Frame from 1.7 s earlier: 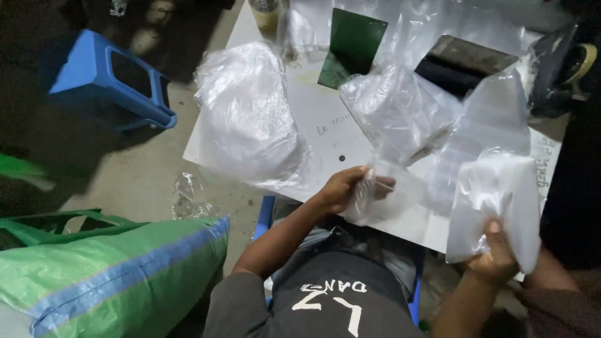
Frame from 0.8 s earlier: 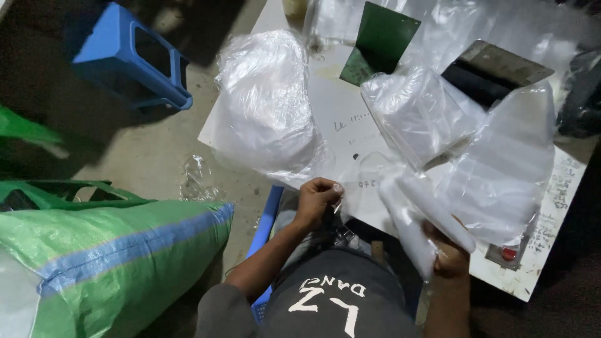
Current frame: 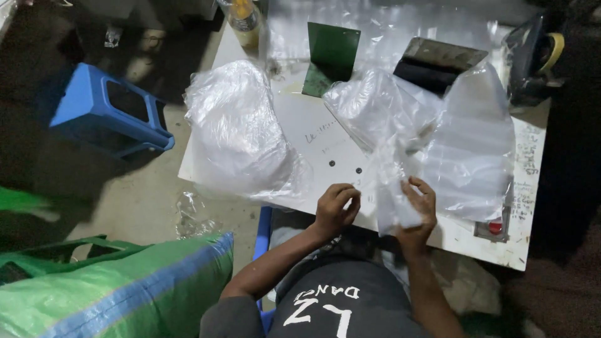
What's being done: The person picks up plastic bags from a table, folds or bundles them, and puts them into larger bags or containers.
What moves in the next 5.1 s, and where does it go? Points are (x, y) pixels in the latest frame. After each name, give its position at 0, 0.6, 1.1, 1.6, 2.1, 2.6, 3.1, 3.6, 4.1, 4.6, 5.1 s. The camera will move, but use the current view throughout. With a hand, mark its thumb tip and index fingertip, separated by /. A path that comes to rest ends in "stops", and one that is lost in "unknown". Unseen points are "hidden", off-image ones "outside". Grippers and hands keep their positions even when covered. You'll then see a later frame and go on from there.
folded bundle of clear plastic bags: (396, 192) (368, 156) (358, 194) (359, 188) (352, 185) (356, 188) (350, 183) (350, 183) (350, 183) hidden hidden
stack of clear plastic bags: (470, 146) (470, 146) (470, 146) (470, 146) (472, 141) (480, 145) (396, 271) (365, 287) (350, 212) (340, 192) (346, 182)
single clear wrapper bag: (387, 174) (374, 171) (371, 197) (374, 195) (366, 191) (369, 194) (364, 191) (364, 191) hidden hidden hidden
left hand: (359, 196)/(363, 193) (389, 258)/(400, 255) (350, 193)/(349, 170) (340, 192)/(338, 166) (323, 187)/(321, 169) (390, 203)/(361, 155) (361, 258)/(366, 263) (360, 247)/(379, 254) (335, 214)/(337, 193) (341, 186)/(338, 174) (342, 184)/(325, 158)
right hand: (396, 191)/(410, 182) (393, 165)/(373, 152) (414, 194)/(395, 181) (311, 203)/(328, 164) (496, 138)/(517, 128) (485, 168)/(508, 151) (431, 282)/(410, 235) (416, 273)/(356, 253) (378, 211)/(375, 192) (317, 194)/(316, 168) (382, 198)/(409, 189)

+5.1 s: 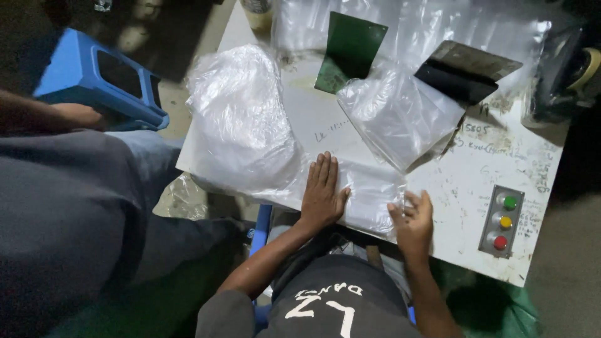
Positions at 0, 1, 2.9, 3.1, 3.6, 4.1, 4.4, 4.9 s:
folded bundle of clear plastic bags: hidden (364, 227) (359, 250) (377, 243) hidden hidden hidden hidden
stack of clear plastic bags: (364, 194) (372, 212) (359, 230) (378, 225) (399, 217) (411, 197) (397, 220) (428, 220)
left hand: (351, 189)/(337, 160) (239, 152)/(239, 156) (342, 207)/(336, 199) (341, 201)/(343, 185) (376, 228)/(375, 225) (431, 290)/(434, 284) (419, 279)/(425, 254) (392, 217)/(401, 198)
right hand: (390, 206)/(418, 199) (384, 244)/(374, 210) (379, 247)/(372, 223) (403, 249)/(395, 221) (402, 215)/(413, 206) (435, 209)/(401, 216) (445, 217)/(453, 205) (382, 214)/(407, 186)

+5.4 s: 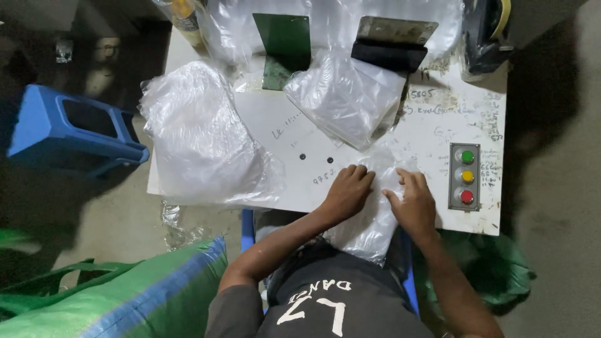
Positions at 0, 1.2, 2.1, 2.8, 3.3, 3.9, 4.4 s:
stack of clear plastic bags: (371, 214) (320, 181) (331, 176) (345, 110) (346, 196) outside hidden
pile of wrapped plastic bag packs: (345, 97) (345, 97) (345, 97) (336, 114) (349, 191) outside hidden
left hand: (369, 191)/(372, 180) (315, 192)/(312, 191) (358, 190)/(356, 188) (338, 103)/(321, 110) (346, 182)/(347, 161) (414, 180)/(411, 167) (376, 184)/(373, 181)
right hand: (383, 193)/(391, 176) (518, 56)/(514, 55) (361, 179)/(368, 190) (349, 113)/(374, 88) (359, 192)/(366, 165) (478, 276)/(476, 262) (460, 276)/(460, 273)

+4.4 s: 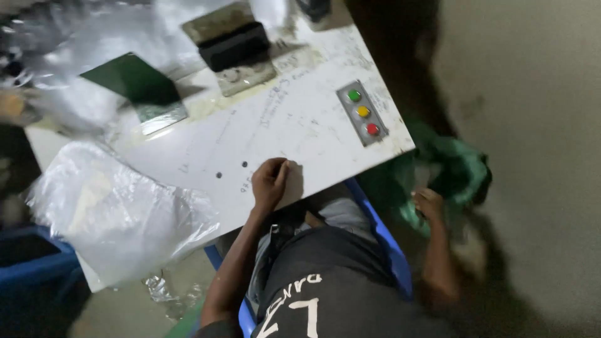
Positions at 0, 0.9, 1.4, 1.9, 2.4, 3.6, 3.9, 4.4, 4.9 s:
bundle of clear plastic bags: (92, 71) (92, 71) (107, 59) outside (187, 142) (253, 188) (238, 153) (245, 149) (254, 169)
stack of clear plastic bags: (217, 2) (217, 2) (221, 6) (289, 53) (297, 82) stops
left hand: (286, 165)/(285, 164) (37, 119)/(89, 123) (96, 62)/(103, 79) (51, 84)/(32, 112) (179, 168)/(173, 159) (217, 197)/(234, 190) (226, 176)/(227, 182) (197, 170)/(194, 171) (222, 179)/(209, 169)
right hand: (417, 196)/(417, 193) outside/(285, 13) (253, 12)/(262, 1) (319, 91)/(303, 75) (288, 117)/(257, 123) (280, 172)/(271, 174) (275, 191)/(278, 134) (260, 162)/(253, 150) (286, 177)/(275, 169)

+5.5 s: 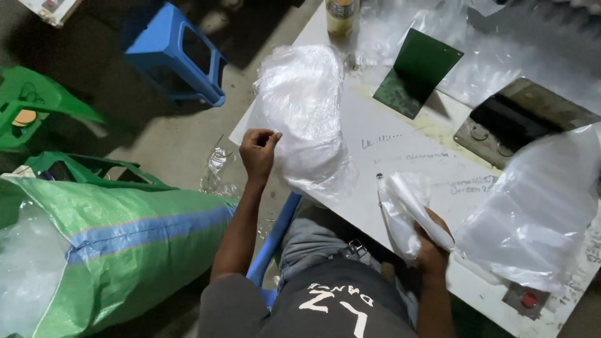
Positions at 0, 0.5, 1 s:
bundle of clear plastic bags: (410, 212) (424, 230) (455, 235)
single clear wrapper bag: (300, 136) (328, 148) (404, 198)
left hand: (281, 137)/(274, 136) (356, 165)/(353, 163) (377, 166)/(406, 189)
right hand: (416, 222)/(424, 208) (435, 251)/(443, 231) (465, 273)/(479, 246)

